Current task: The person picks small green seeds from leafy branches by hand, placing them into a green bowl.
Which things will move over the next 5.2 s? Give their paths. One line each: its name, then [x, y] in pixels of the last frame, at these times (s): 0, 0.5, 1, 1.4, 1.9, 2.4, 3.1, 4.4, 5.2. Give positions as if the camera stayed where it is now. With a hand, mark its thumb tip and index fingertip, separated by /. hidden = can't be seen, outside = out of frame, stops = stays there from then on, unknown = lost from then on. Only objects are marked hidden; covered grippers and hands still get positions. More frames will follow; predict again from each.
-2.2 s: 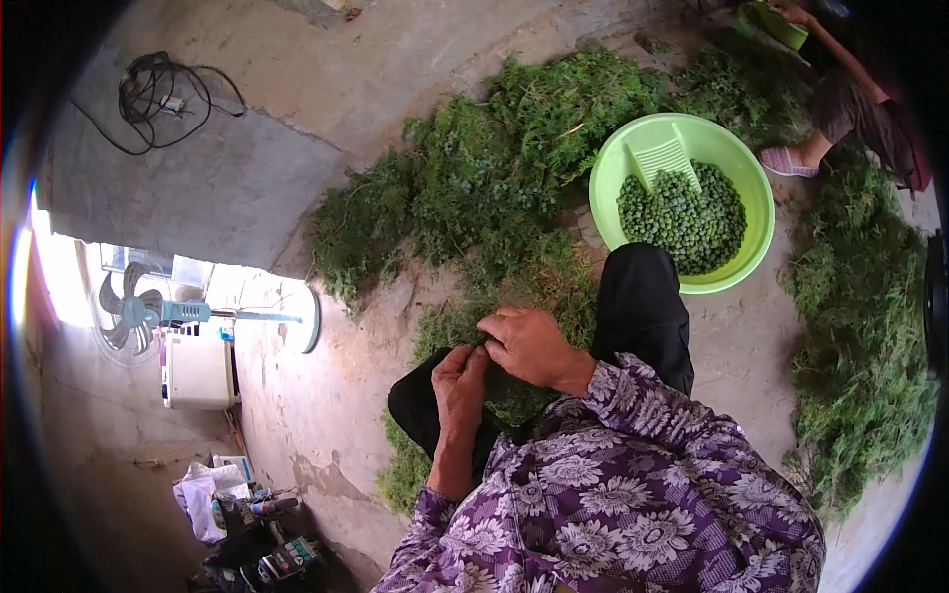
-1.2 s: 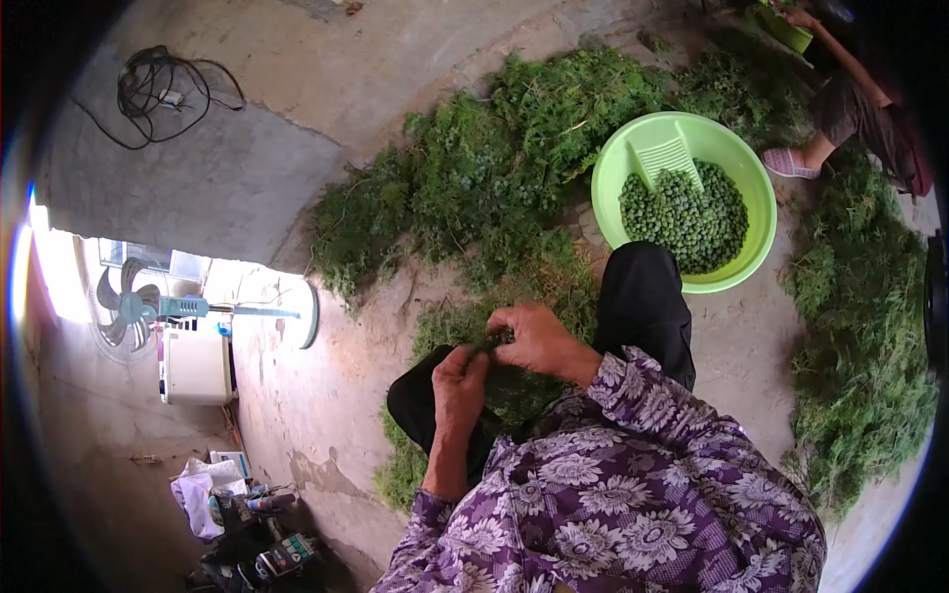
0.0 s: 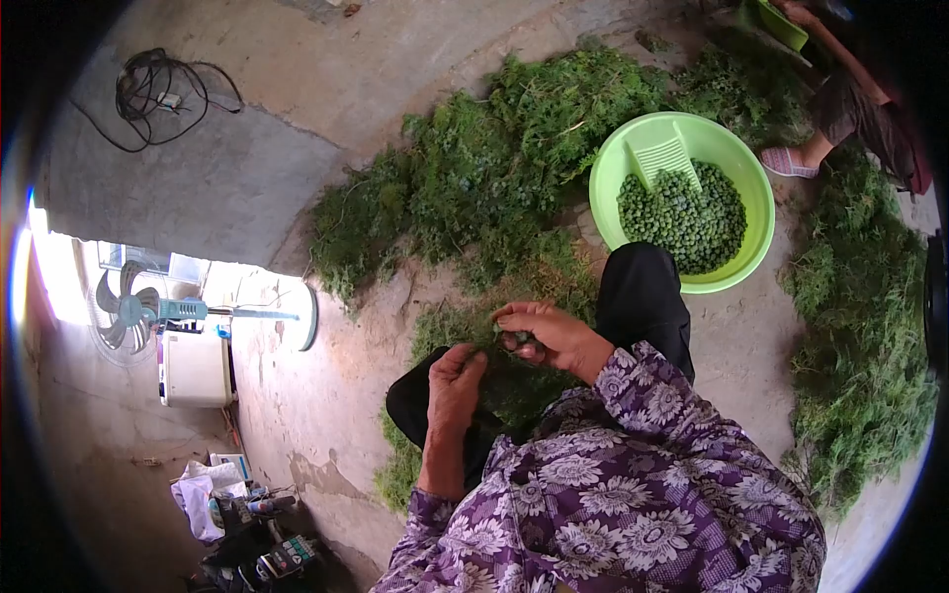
leafy green branch: [501, 380] [498, 381] [489, 373] [498, 377] [500, 379] [498, 380] [495, 370] [469, 360] [484, 364]
handful of green seeds: [517, 338] [516, 331] [521, 334] [512, 341] [512, 344] [523, 327] [539, 304] hidden hidden
left hand: [483, 356]/[489, 354] [485, 355]/[484, 353] [453, 346]/[455, 344] [496, 352]/[494, 335] [492, 346]/[493, 339] [488, 350]/[490, 341] [468, 352]/[470, 345] [447, 359]/[447, 334] [467, 354]/[469, 344]
right hand: [502, 320]/[495, 324] [504, 310]/[494, 321] [510, 314]/[501, 322] [500, 316]/[493, 333] [496, 320]/[491, 336] [488, 340]/[491, 339] [529, 286]/[520, 294] [505, 332]/[499, 302] [503, 320]/[508, 312]

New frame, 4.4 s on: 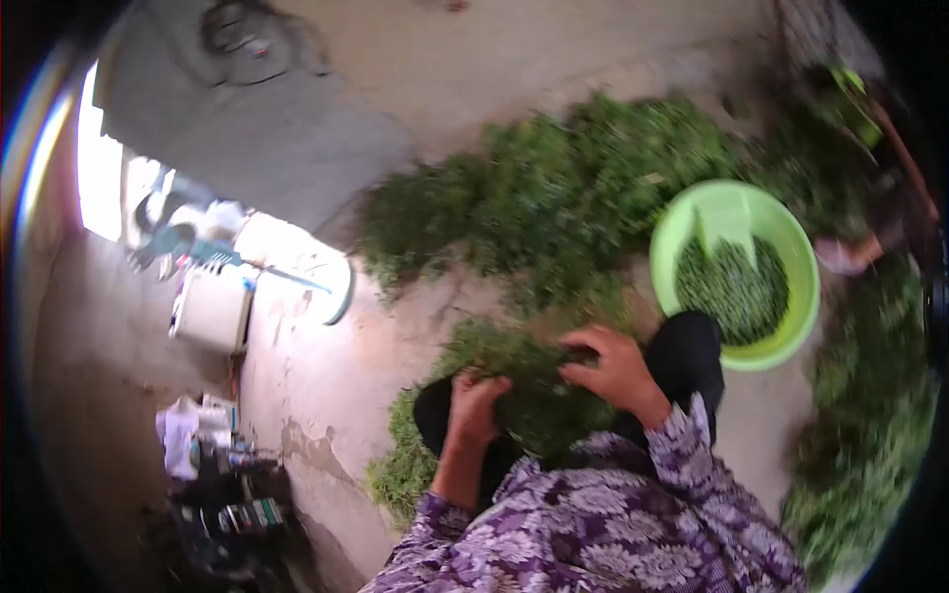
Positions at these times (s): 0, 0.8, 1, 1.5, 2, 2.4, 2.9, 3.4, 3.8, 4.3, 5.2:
left hand: [505, 382]/[511, 358] [524, 382]/[527, 372] [529, 386]/[531, 374] [484, 378]/[486, 368] [474, 381]/[474, 366] [497, 383]/[494, 366] [510, 387]/[506, 369] unknown
right hand: [568, 370]/[570, 340] [569, 358]/[574, 351] [571, 347]/[575, 342] [611, 315]/[604, 307] [576, 351]/[572, 352] [560, 356]/[560, 349] [570, 348]/[578, 328] [574, 354]/[562, 332] [571, 359]/[557, 327] [578, 344]/[577, 341] [556, 378]/[555, 352]

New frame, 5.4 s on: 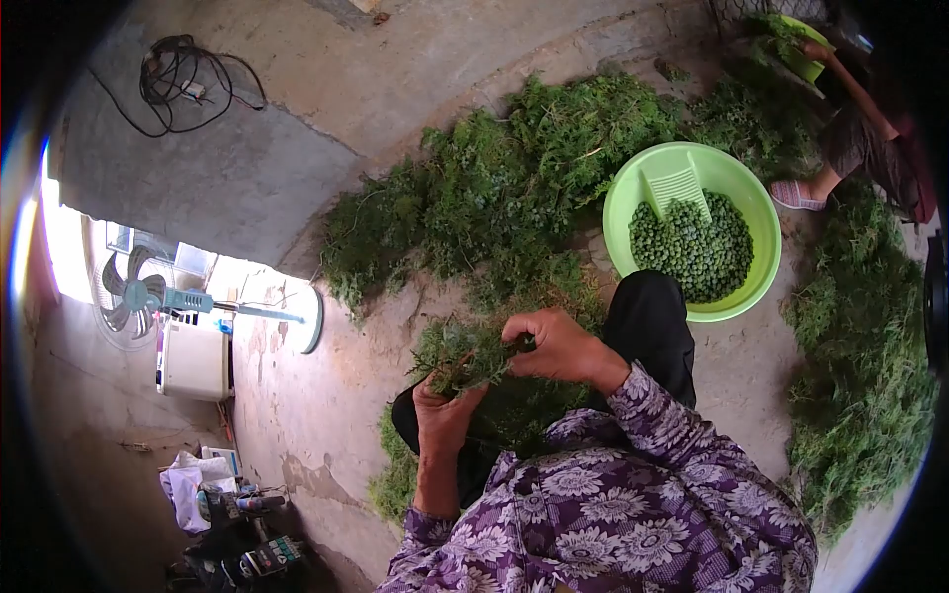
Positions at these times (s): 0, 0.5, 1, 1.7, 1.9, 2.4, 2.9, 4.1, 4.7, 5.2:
leafy green branch: [474, 371] [477, 369] [481, 367] [460, 362] [456, 352] [478, 347] [464, 358] [482, 367] stops
left hand: [483, 381]/[475, 360] [486, 380]/[478, 359] [472, 377]/[462, 356] [406, 352]/[418, 348] [418, 339]/[426, 338] [475, 346]/[462, 333] [463, 352]/[458, 342] [480, 357]/[473, 345] [478, 358]/[472, 349] [465, 356]/[464, 345]
right hand: [514, 365]/[507, 340] [517, 369]/[518, 350] [528, 308]/[531, 306] [595, 304]/[582, 307] [499, 376]/[500, 387] [492, 379]/[497, 369] [498, 374]/[503, 364] [510, 339]/[509, 325] [516, 329]/[512, 327] [543, 301]/[534, 300]

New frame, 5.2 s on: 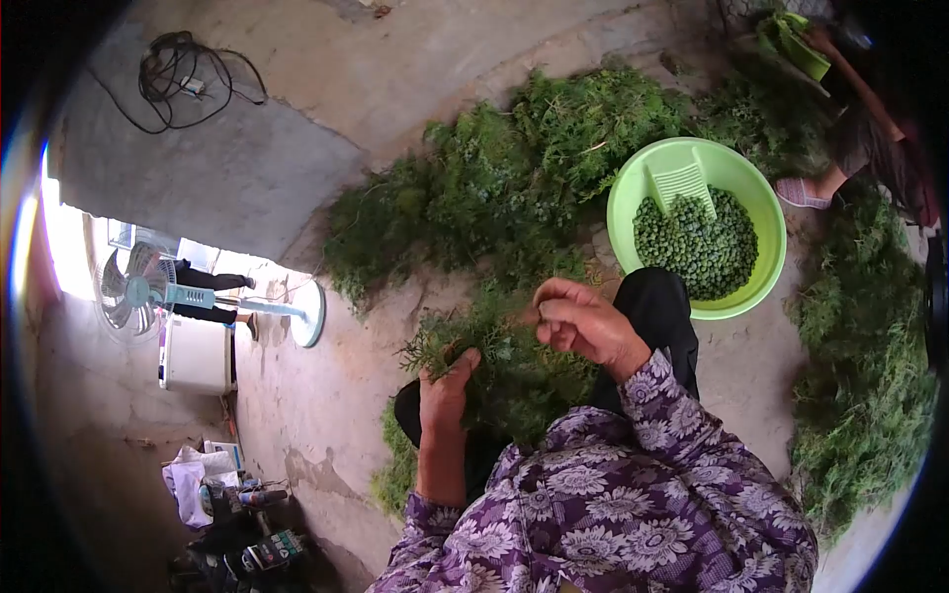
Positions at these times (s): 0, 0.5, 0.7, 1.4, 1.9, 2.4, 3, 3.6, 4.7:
leafy green branch: [483, 363] [479, 355] [479, 356] [481, 357] [491, 369] stops
handful of green seeds: hidden hidden [525, 332] [528, 330] [582, 284] [550, 317] [525, 342] [553, 337] [539, 329]
left hand: [467, 354]/[466, 343] [472, 351]/[464, 339] [476, 349]/[467, 338] [490, 345]/[479, 332] [487, 362]/[470, 345] [512, 364]/[506, 351] [488, 350]/[488, 341] [481, 347]/[477, 342] [482, 351]/[486, 355]
right hand: [547, 299]/[537, 298] [510, 353]/[505, 321] [504, 355]/[502, 320] [508, 345]/[507, 327] [583, 268]/[573, 267] [517, 330]/[519, 316] [510, 352]/[511, 333] [538, 307]/[523, 315] [512, 335]/[519, 331]

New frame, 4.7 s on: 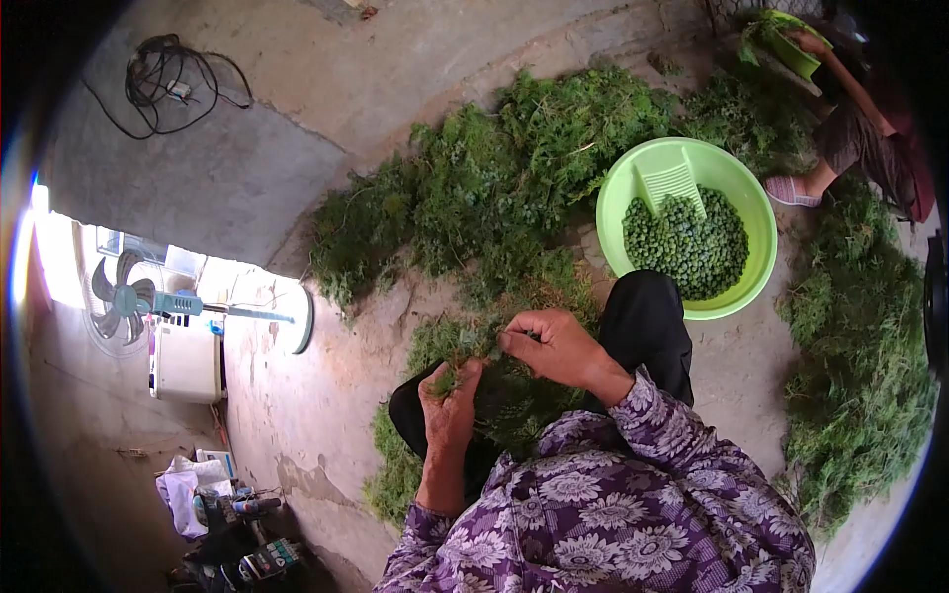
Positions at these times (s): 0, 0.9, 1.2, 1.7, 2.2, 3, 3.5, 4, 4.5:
leafy green branch: [489, 377] [496, 381] [494, 379] [499, 384] [504, 381] [490, 401] [494, 397] stops
handful of green seeds: [531, 337] [525, 346] [533, 335] [567, 329] [548, 326] [643, 237] hidden hidden hidden
left hand: [473, 359]/[477, 363] [478, 358]/[482, 357] [483, 359]/[490, 356] [475, 371]/[480, 368] [477, 369]/[478, 363] [460, 382]/[458, 381] [471, 378]/[469, 378] [475, 381]/[472, 373] [479, 380]/[476, 372]
right hand: [503, 343]/[511, 338] [509, 363]/[513, 344] [507, 356]/[511, 346] [549, 307]/[545, 305] [520, 343]/[510, 319] [629, 232]/[634, 205] [589, 297]/[578, 279] [516, 375]/[494, 350] [515, 355]/[510, 340]

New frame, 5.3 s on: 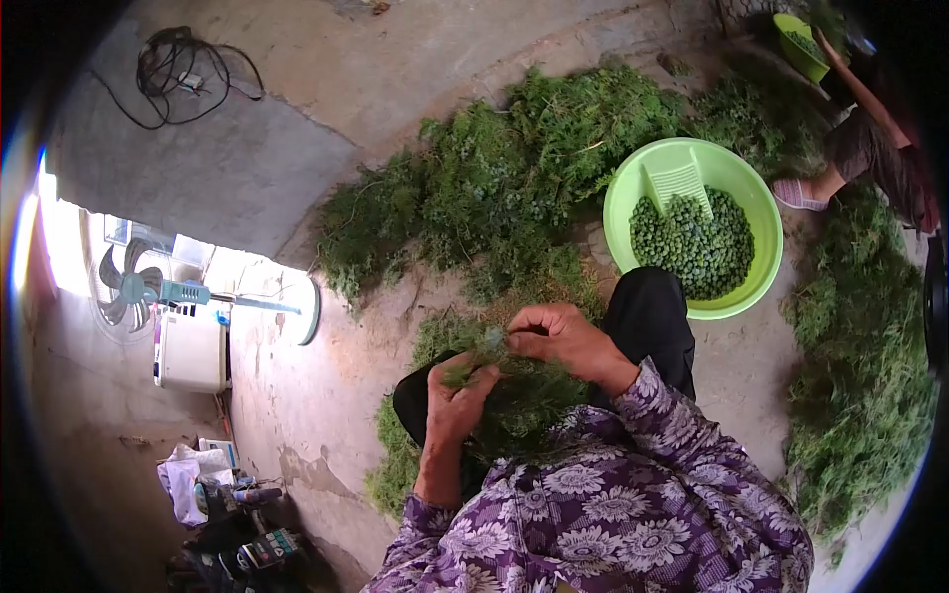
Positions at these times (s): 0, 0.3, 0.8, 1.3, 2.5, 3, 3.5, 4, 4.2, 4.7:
leafy green branch: [504, 385] [503, 386] [506, 389] [503, 388] [437, 374] [463, 371] [473, 370] [357, 384] [354, 410] hidden
handful of green seeds: [535, 329] [543, 299] [533, 306] hidden hidden hidden hidden [540, 323] [547, 317] [535, 325]
left hand: [491, 364]/[491, 364] [489, 364]/[493, 364] [498, 369]/[502, 362] [492, 370]/[492, 350] [416, 378]/[435, 354] [439, 344]/[458, 327] [448, 346]/[459, 338] [333, 365]/[339, 379] [347, 401]/[338, 406] [531, 357]/[519, 341]
right hand: [515, 343]/[510, 343] [542, 309]/[533, 300] [510, 315]/[513, 303] [505, 343]/[493, 327] [521, 322]/[517, 325] [475, 359]/[469, 336] [489, 381]/[491, 358] [534, 308]/[524, 315] [546, 296]/[533, 304] [543, 294]/[517, 307]

